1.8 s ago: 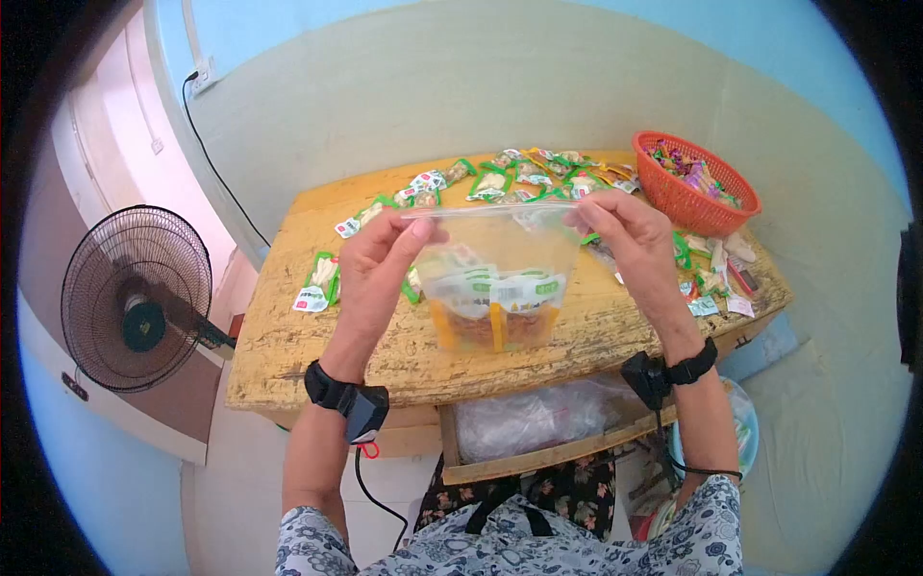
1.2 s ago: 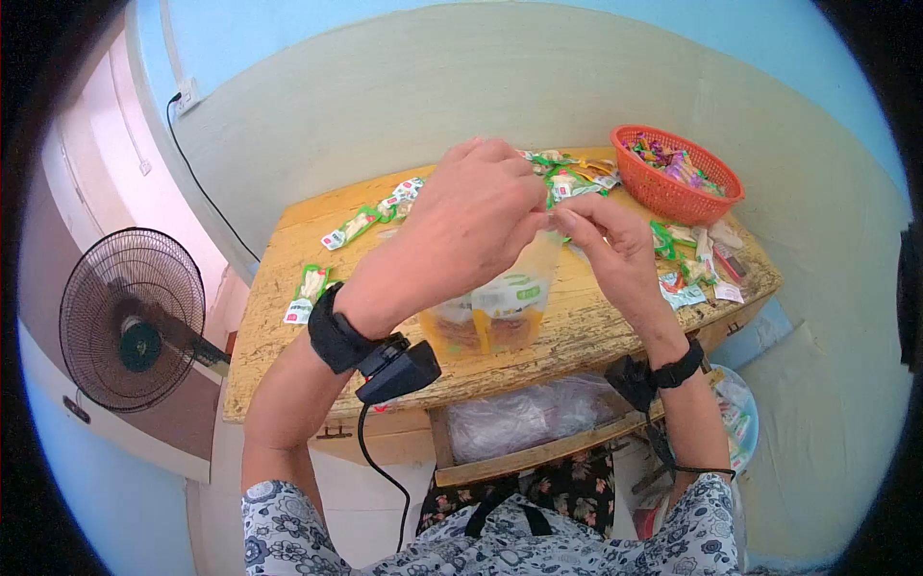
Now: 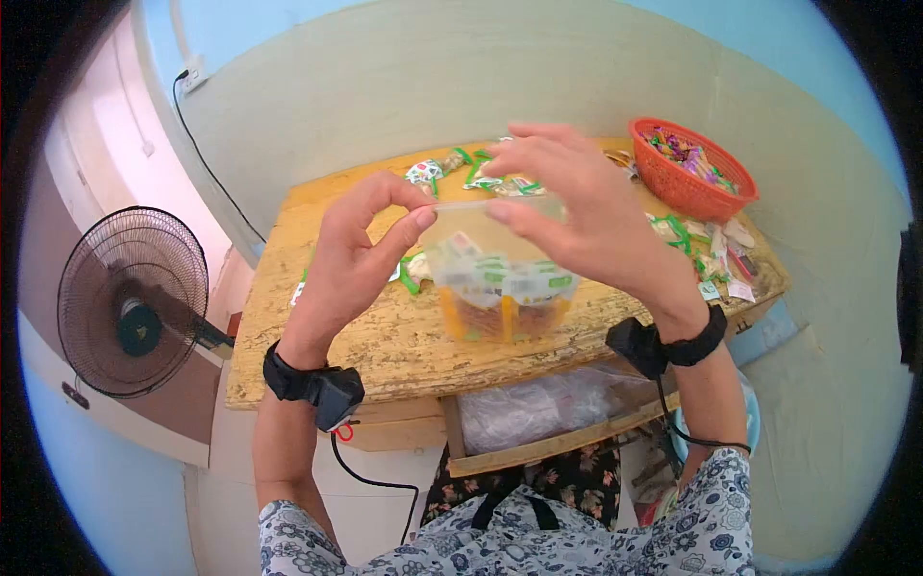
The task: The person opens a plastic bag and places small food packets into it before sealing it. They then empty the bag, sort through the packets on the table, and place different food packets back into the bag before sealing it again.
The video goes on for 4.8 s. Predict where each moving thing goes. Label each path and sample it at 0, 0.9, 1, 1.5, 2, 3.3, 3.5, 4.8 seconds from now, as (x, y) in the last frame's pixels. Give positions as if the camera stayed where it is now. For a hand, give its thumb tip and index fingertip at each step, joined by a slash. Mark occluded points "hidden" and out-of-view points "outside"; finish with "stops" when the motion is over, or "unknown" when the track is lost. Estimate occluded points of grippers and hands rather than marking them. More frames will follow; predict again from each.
clear zip bag of orange snack packets: (503, 274) (511, 273) (510, 274) (514, 272) (514, 273) (520, 310) (519, 310) (798, 368)
left hand: (428, 214)/(425, 214) (451, 209)/(442, 185) (486, 207)/(483, 175) (471, 206)/(464, 200) (445, 211)/(444, 210) (460, 281)/(479, 284) (459, 285)/(479, 290) (461, 328)/(461, 303)
right hand: (505, 203)/(511, 174) (612, 203)/(611, 204) (610, 201)/(609, 202) (619, 206)/(615, 204) (613, 208)/(600, 210) (579, 268)/(582, 268) (582, 262)/(584, 262) (820, 380)/(809, 375)

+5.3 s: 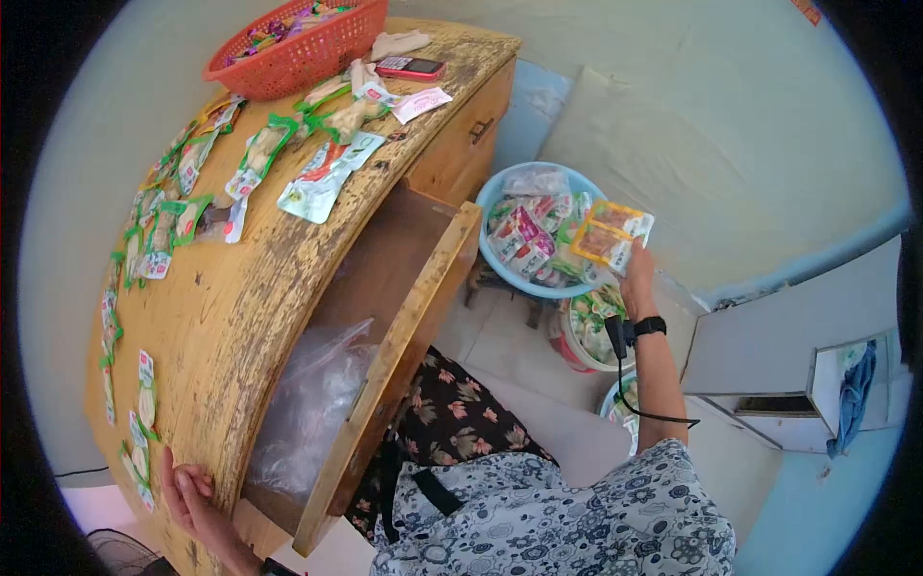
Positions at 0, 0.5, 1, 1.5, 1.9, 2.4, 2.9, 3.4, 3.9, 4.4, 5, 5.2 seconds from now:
clear zip bag of orange snack packets: (610, 238) (585, 222) stops
green packet of white strips with red dot: (189, 219) (189, 219) (189, 219) (189, 219) (189, 219) (189, 219) (189, 219) (190, 263) (196, 310) (198, 371) stops
narrow green packet of chicken feet: hidden hidden hidden hidden hidden hidden hidden (183, 144) (183, 144) (183, 144) (166, 181) (153, 213)
left hand: (180, 473)/(163, 446) (184, 467)/(166, 448) (188, 467)/(172, 445) (197, 473)/(182, 453) (187, 484)/(181, 463) unknown
right hand: (637, 236)/(623, 236) (603, 218)/(604, 230) (615, 240)/(614, 235) (478, 284)/(469, 278) (352, 356)/(346, 343) (404, 342)/(398, 325) (377, 313)/(374, 301) (373, 307)/(371, 296) (372, 313)/(367, 298) (366, 314)/(360, 298) (366, 314)/(364, 295) (377, 315)/(367, 302)

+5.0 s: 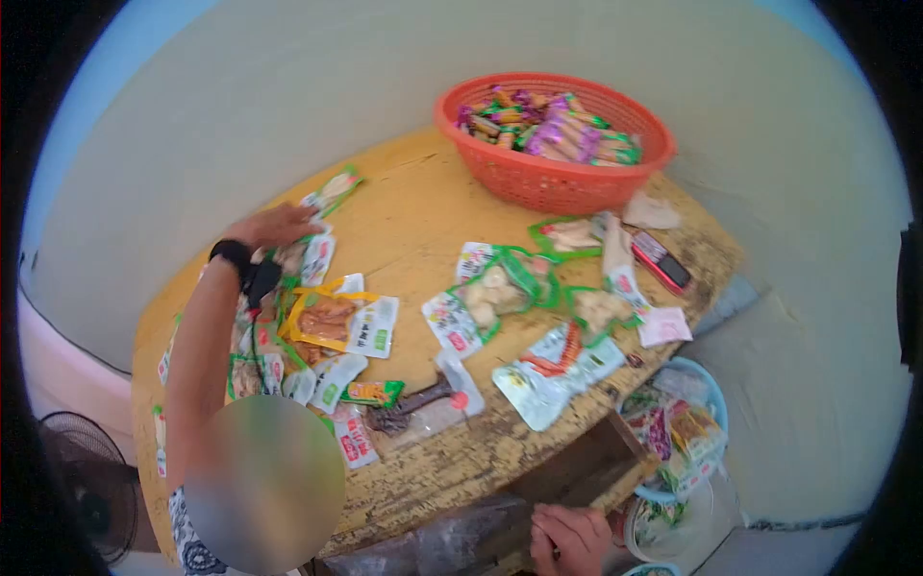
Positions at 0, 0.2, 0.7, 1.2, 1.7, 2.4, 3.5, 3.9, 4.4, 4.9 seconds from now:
clear zip bag with red seal line: hidden hidden hidden hidden hidden hidden outside outside outside (226, 551)
green packet of round pale snacks: (311, 283) (311, 283) (311, 283) (311, 283) (311, 283) (311, 283) (311, 283) (311, 283) (303, 422) (281, 414)
light blue packet with red picture: (557, 372) (557, 372) (557, 372) (557, 372) (418, 417) (382, 412) stops
small green packet of pale chunks: (604, 305) (604, 305) (604, 305) (599, 295) (398, 333) (361, 323) stops
slim green packet of pale sticks: (571, 235) (571, 235) (571, 235) (499, 255) (417, 279) (352, 280) stops
narrow green packet of chicken feet: (332, 192) (304, 220) (281, 240) (258, 262) stops
left hand: (320, 230)/(313, 211) (282, 256)/(284, 240) (353, 237)/(346, 200) (605, 341)/(578, 247) (392, 384)/(384, 301) (217, 441)/(195, 362) outside outside outside/(233, 568) (216, 566)/(211, 545)
right hand: (535, 532)/(540, 514) (540, 531)/(542, 524) (536, 536)/(543, 529) (534, 540)/(540, 530) (535, 540)/(542, 533) (532, 535)/(532, 533) outside outside/(296, 569) (294, 508)/(257, 488) outside/(213, 527)

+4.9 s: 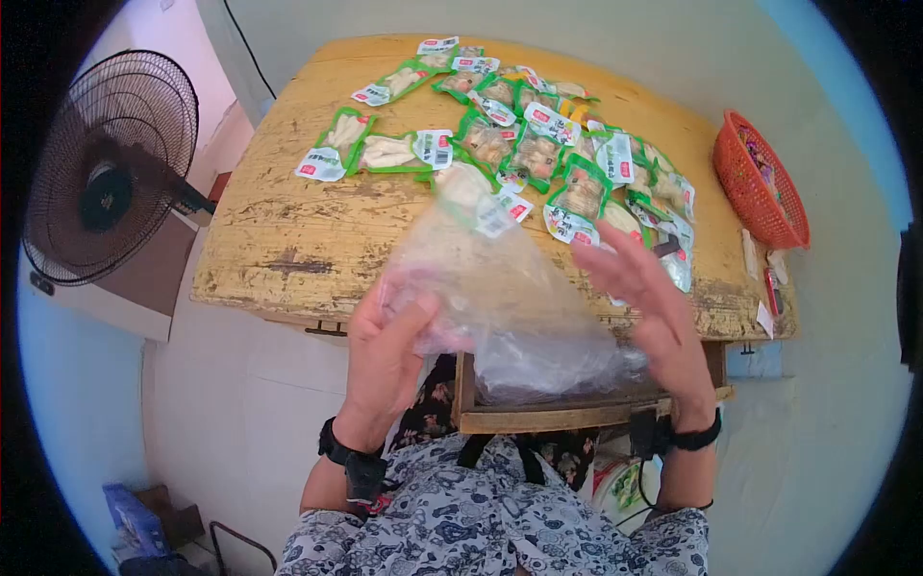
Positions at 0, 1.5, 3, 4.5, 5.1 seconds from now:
clear zip bag with red seal line: (483, 281) (520, 266) (551, 257) (550, 256) (521, 257)
left hand: (430, 298)/(433, 268) (436, 308)/(404, 260) (531, 312)/(527, 274) (582, 355)/(578, 333) (541, 306)/(534, 311)
right hand: (604, 324)/(602, 235) (601, 361)/(607, 317) (659, 217)/(662, 205) (611, 357)/(623, 323) (641, 251)/(642, 225)

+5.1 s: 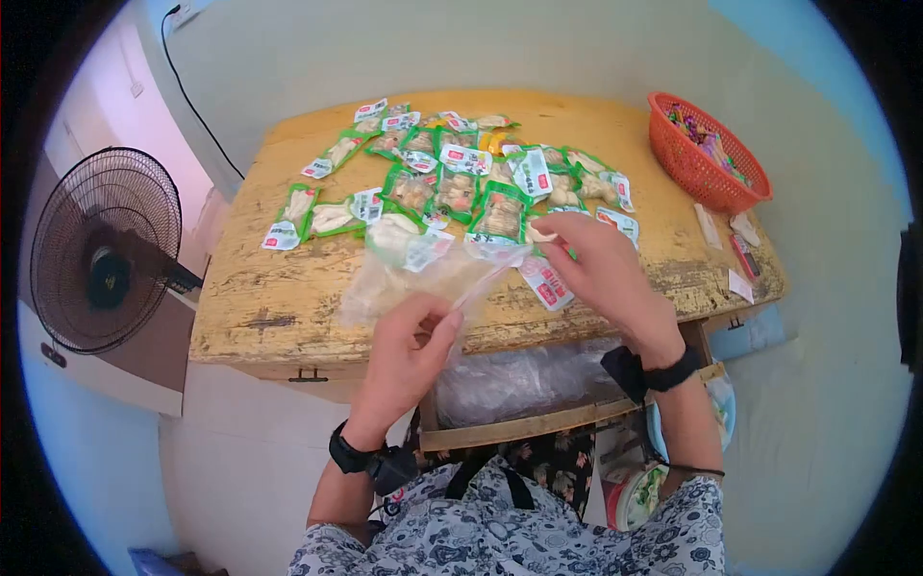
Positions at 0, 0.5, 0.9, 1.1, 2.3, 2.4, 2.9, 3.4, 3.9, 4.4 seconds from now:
clear zip bag with red seal line: (430, 281) (418, 281) (443, 281) (466, 277) (557, 294) (561, 287) (473, 299) (453, 302) (439, 306) (436, 305)
green packet of round pale snacks: (499, 219) (494, 205) (605, 233) (611, 309) (616, 336) (601, 329) (507, 313) (465, 301) (435, 309) (429, 306)
left hand: (457, 320)/(453, 326) (457, 322)/(459, 333) (478, 337)/(473, 334) (492, 345)/(482, 339) (538, 358)/(537, 354) (547, 357)/(552, 353) (506, 360)/(512, 353) (511, 368)/(515, 356) (479, 357)/(461, 308) (489, 371)/(462, 312)
right hand: (548, 249)/(544, 225) (502, 243)/(501, 214) (640, 236)/(621, 231) (660, 318)/(640, 303) (644, 346)/(625, 325) (621, 345)/(606, 327) (537, 337)/(542, 324) (505, 320)/(514, 312) (501, 336)/(504, 325) (582, 209)/(595, 212)

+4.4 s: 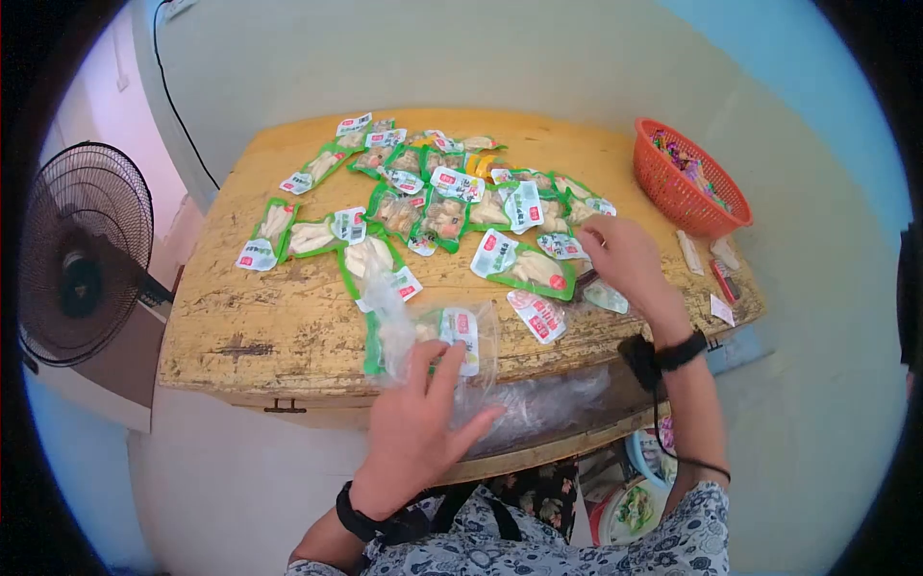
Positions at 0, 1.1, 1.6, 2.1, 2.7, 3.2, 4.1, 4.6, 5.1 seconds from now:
clear zip bag with red seal line: (430, 340) (436, 327) (445, 334) (442, 357) (455, 342) (426, 353) (402, 307) (444, 342) (442, 328)
green packet of round pale snacks: (423, 341) (439, 327) (448, 331) (442, 340) (443, 322) (448, 327) hidden hidden (425, 307)
green packet of round pale snacks: (557, 225) (576, 345) (530, 366) (448, 372) (458, 373) (466, 374) hidden hidden (485, 328)
left hand: (485, 408)/(458, 348) (469, 370)/(466, 369) (478, 379)/(479, 368) (504, 395)/(508, 384) (493, 357)/(497, 325) (445, 379)/(444, 347) (458, 354)/(423, 291) (439, 298)/(428, 245) (428, 277)/(434, 263)
right hand: (576, 239)/(587, 242) (612, 340)/(619, 327) (555, 357)/(561, 343) (488, 374)/(483, 356) (511, 333)/(519, 323) (525, 335)/(536, 280) (458, 262)/(414, 212) (468, 300)/(391, 273) (544, 301)/(540, 272)

